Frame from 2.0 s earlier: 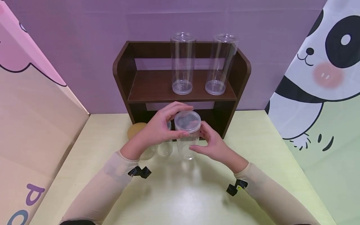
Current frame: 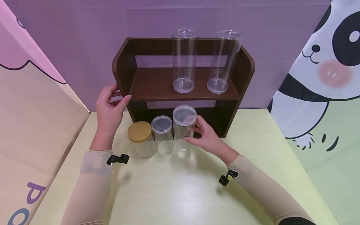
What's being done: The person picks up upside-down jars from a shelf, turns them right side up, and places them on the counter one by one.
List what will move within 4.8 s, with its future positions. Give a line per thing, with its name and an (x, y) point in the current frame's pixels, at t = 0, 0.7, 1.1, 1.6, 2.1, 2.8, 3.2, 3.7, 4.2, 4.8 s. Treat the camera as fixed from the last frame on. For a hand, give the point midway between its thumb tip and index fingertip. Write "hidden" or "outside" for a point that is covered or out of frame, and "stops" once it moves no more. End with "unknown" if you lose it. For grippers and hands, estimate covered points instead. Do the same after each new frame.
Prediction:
tall clear plastic jar with clear lid: (184, 61) (184, 61) (184, 61) (184, 61) (184, 61) (184, 61) (184, 61) (184, 61) (185, 63) (194, 78)
right hand: (181, 129) (180, 135) (180, 135) (180, 134) (193, 120) (186, 82) (182, 73) (181, 69) (181, 71) (189, 88)

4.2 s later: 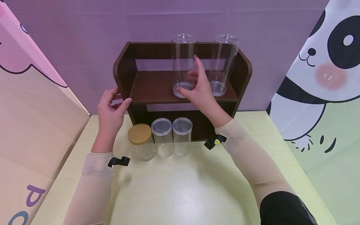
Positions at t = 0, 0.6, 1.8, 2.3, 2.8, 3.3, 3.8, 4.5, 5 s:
tall clear plastic jar with clear lid: (184, 66) (193, 80) (196, 128) (194, 131) (193, 134) (186, 138) (183, 140) (187, 137) (187, 132)
left hand: (125, 93) (124, 93) (124, 93) (124, 94) (124, 98) (174, 120) (181, 124) (159, 134) (156, 136)
right hand: (180, 74) (188, 91) (192, 136) (190, 138) (188, 141) (183, 144) (181, 147) (199, 138) (207, 129)

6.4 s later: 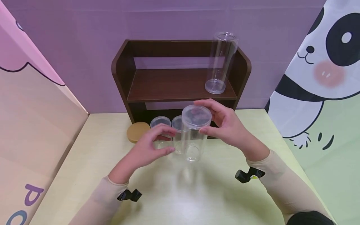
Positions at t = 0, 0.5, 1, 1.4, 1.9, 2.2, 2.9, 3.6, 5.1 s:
tall clear plastic jar with clear lid: (195, 133) (197, 134) (202, 134) (209, 131) (208, 129) (204, 131) (200, 134) stops
left hand: (171, 139) (122, 100) (120, 86) stops
right hand: (191, 117) (194, 118) (200, 119) (207, 118) (205, 117) (201, 120) (196, 124) (196, 124) (215, 81)

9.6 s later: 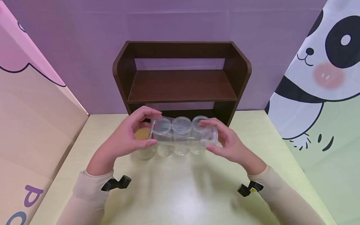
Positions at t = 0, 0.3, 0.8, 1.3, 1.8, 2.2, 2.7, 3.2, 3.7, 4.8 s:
tall clear plastic jar with clear lid: (184, 133) (184, 133) (187, 131) (195, 133) (193, 134) (197, 137) (201, 137) (214, 134) (223, 128) (219, 135)
left hand: (155, 128) (154, 136) (161, 139) (184, 152) (179, 145) (131, 107) (120, 88) stops
right hand: (198, 135) (202, 130) (207, 120) (191, 116) (189, 118) (193, 120) (197, 121) (211, 117) (223, 113) (217, 123)

